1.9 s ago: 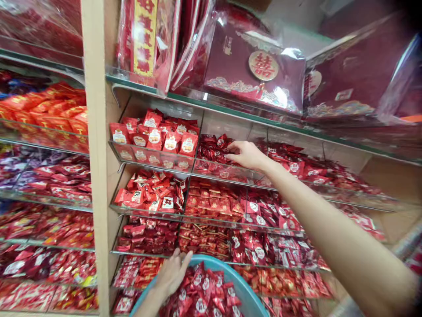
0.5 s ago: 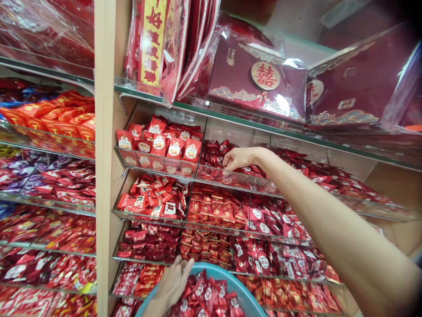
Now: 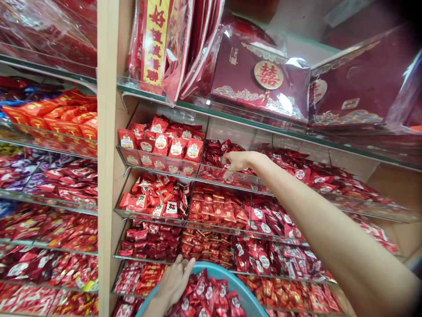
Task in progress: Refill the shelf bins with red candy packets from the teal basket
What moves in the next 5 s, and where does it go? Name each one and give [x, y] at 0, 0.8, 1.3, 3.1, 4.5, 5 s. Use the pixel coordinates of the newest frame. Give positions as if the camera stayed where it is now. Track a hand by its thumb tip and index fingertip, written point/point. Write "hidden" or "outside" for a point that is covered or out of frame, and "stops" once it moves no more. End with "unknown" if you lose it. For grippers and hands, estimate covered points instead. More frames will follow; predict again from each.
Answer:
teal plastic basket: [204, 299] [203, 298] [204, 300] [204, 300] outside outside
handful of red candy packets: hidden hidden hidden hidden [241, 251] [226, 289]

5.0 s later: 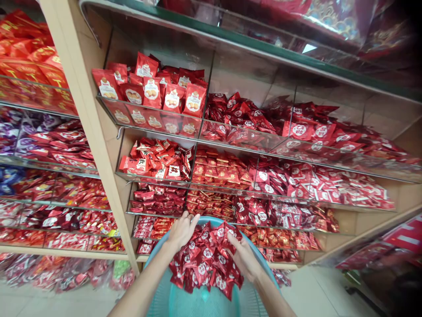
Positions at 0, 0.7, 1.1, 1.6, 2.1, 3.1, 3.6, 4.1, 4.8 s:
right hand: [231, 234]/[225, 229] [213, 252]/[214, 236] [212, 255]/[214, 238] [224, 240]/[222, 230] [233, 237]/[224, 226] [236, 266]/[223, 253] [225, 257]/[216, 256] [229, 273]/[218, 260] [230, 260]/[221, 257]

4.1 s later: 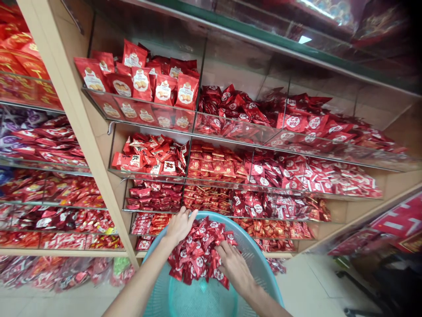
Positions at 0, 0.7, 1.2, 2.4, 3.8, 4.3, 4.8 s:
right hand: [226, 264]/[216, 252] [227, 252]/[218, 249] [222, 249]/[215, 247] [226, 252]/[227, 235] [218, 257]/[218, 252] [222, 251]/[215, 245] [221, 257]/[220, 250]

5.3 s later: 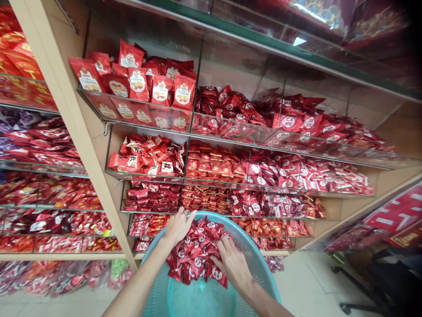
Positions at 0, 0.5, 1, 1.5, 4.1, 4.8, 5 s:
teal plastic basket: [208, 275] [209, 272] [209, 273] [207, 278] [288, 259] [285, 267] [281, 264]
left hand: [194, 213]/[190, 217] [194, 212]/[190, 216] [194, 212]/[190, 216] [194, 216]/[192, 216] [232, 255]/[221, 256] [251, 213]/[240, 218] [249, 212]/[235, 217]
right hand: [215, 255]/[217, 249] [199, 256]/[200, 252] [232, 217]/[234, 218] [238, 226]/[237, 232] [333, 256]/[316, 238] [320, 244]/[303, 224] [313, 240]/[297, 222]

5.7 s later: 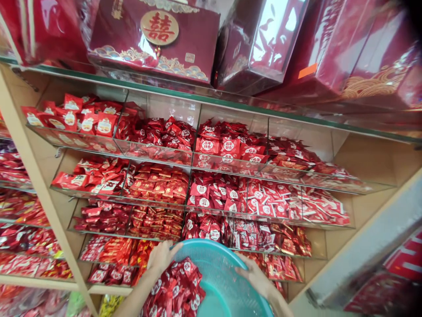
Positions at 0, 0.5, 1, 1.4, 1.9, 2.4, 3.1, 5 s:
teal plastic basket: [204, 289] [205, 287] [205, 284] [206, 283] [207, 284] [206, 286] [205, 290] [204, 313]
right hand: [236, 268]/[229, 254] [245, 235]/[242, 228] [241, 195]/[230, 186] [239, 198]/[229, 185] [232, 193]/[229, 184] [236, 197]/[236, 194] [234, 209]/[232, 200] unknown

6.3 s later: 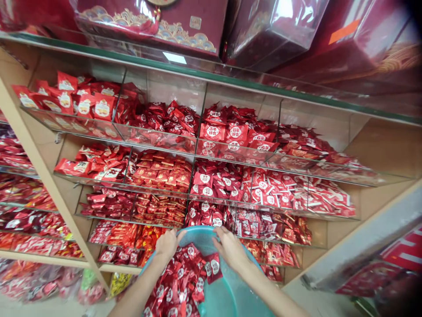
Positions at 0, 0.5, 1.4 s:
teal plastic basket: [206, 283] [207, 275] [206, 274]
right hand: [216, 237]/[213, 234] [226, 182]/[232, 178] [226, 190]/[221, 178]

